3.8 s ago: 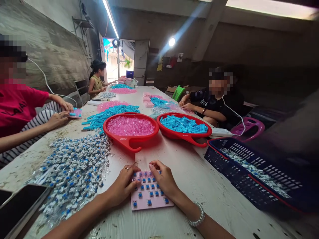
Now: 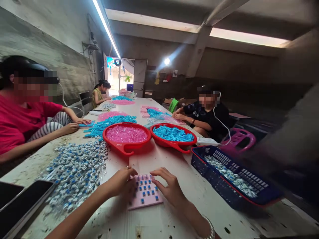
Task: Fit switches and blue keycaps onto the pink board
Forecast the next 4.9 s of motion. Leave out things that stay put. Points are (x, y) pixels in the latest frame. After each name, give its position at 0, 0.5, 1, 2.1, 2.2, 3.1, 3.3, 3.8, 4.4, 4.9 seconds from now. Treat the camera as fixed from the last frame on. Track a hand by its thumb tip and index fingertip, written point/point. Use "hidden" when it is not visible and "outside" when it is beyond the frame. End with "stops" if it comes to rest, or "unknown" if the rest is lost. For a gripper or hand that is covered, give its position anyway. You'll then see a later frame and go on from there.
right hand: (152, 181)/(149, 178) (137, 185)/(135, 184) (137, 186)/(136, 183) (136, 186)/(135, 180) (137, 186)/(136, 180) (138, 182)/(137, 183) (140, 183)/(138, 184) (142, 186)/(139, 187) (140, 188)/(137, 189) (141, 187)/(139, 190)

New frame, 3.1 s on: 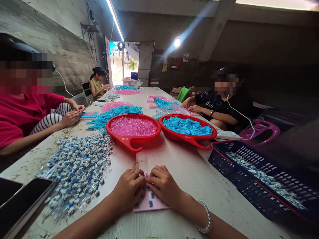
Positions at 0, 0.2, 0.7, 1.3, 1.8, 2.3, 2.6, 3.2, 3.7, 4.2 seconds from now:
pink board with blue switches: (151, 193) (151, 193) (151, 193) (151, 193) (151, 193) (152, 191) (149, 187) (149, 188) (147, 186) (146, 186)
left hand: (140, 186)/(145, 186) (139, 185)/(145, 185) (141, 183)/(146, 185) (138, 184)/(147, 186) (138, 185)/(146, 185) (142, 183)/(143, 175) (142, 179)/(143, 169) (146, 182)/(140, 174) (144, 178)/(136, 174) (142, 179)/(136, 175)
right hand: (146, 182)/(145, 182) (149, 183)/(147, 184) (152, 187)/(148, 187) (150, 189)/(146, 190) (151, 189)/(148, 192) (159, 165)/(155, 162) (153, 166)/(151, 164) (151, 171)/(150, 174) (148, 138)/(149, 141) (139, 131)/(141, 131)

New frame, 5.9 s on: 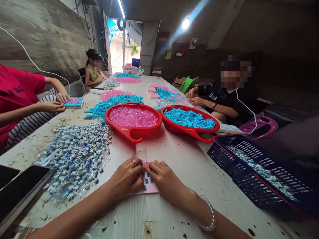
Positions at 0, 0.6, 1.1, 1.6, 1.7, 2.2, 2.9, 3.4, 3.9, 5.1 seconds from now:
left hand: (140, 175)/(147, 173) (140, 175)/(147, 172) (142, 174)/(146, 171) (149, 192)/(151, 164) (150, 193)/(151, 164) (146, 184)/(148, 161) (143, 178)/(148, 167) (144, 181)/(150, 166) (146, 181)/(151, 168) (149, 185)/(152, 171)
right hand: (153, 174)/(145, 170) (147, 179)/(146, 176) (151, 174)/(146, 171) (144, 122)/(144, 121) (143, 123)/(143, 122) (150, 140)/(147, 138) (154, 169)/(151, 168) (151, 169)/(148, 167) (159, 172)/(149, 169) (156, 170)/(148, 173)

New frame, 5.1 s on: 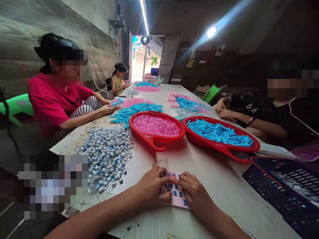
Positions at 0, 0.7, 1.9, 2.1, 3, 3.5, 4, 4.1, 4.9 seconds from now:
left hand: (171, 196)/(175, 182) (171, 191)/(172, 183) (171, 191)/(175, 178) (171, 194)/(176, 179) (171, 198)/(176, 179) (176, 210)/(174, 179) (174, 200)/(174, 182) (173, 198)/(173, 183) (166, 194)/(173, 176)
right hand: (180, 182)/(170, 184) (182, 184)/(175, 190) (185, 183)/(174, 182) (186, 181)/(176, 182) (183, 182)/(173, 181) (181, 184)/(172, 180) (182, 181)/(175, 184) (182, 181)/(175, 184) (193, 157)/(185, 150)

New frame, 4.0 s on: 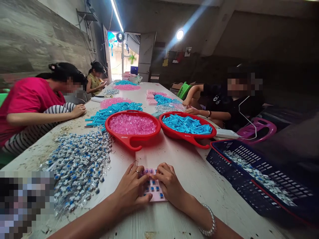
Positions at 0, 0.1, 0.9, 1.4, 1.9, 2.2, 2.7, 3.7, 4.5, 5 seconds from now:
translucent pink keycap: hidden hidden hidden hidden (146, 121) (161, 163) (153, 173) hidden hidden hidden
left hand: (151, 197)/(151, 179) (150, 196)/(151, 180) (144, 193)/(149, 173) (150, 187)/(150, 180) (146, 184)/(150, 178) (146, 185)/(151, 178) (146, 187)/(151, 178) (148, 190)/(151, 181) (156, 201)/(157, 176) (158, 205)/(158, 174)
right hand: (158, 177)/(152, 181) (158, 177)/(152, 181) (166, 152)/(158, 146) (142, 128)/(144, 126) (145, 125)/(144, 124) (162, 166)/(159, 162) (155, 176)/(152, 174) (155, 184)/(156, 170) (148, 128)/(148, 126) (142, 131)/(144, 131)

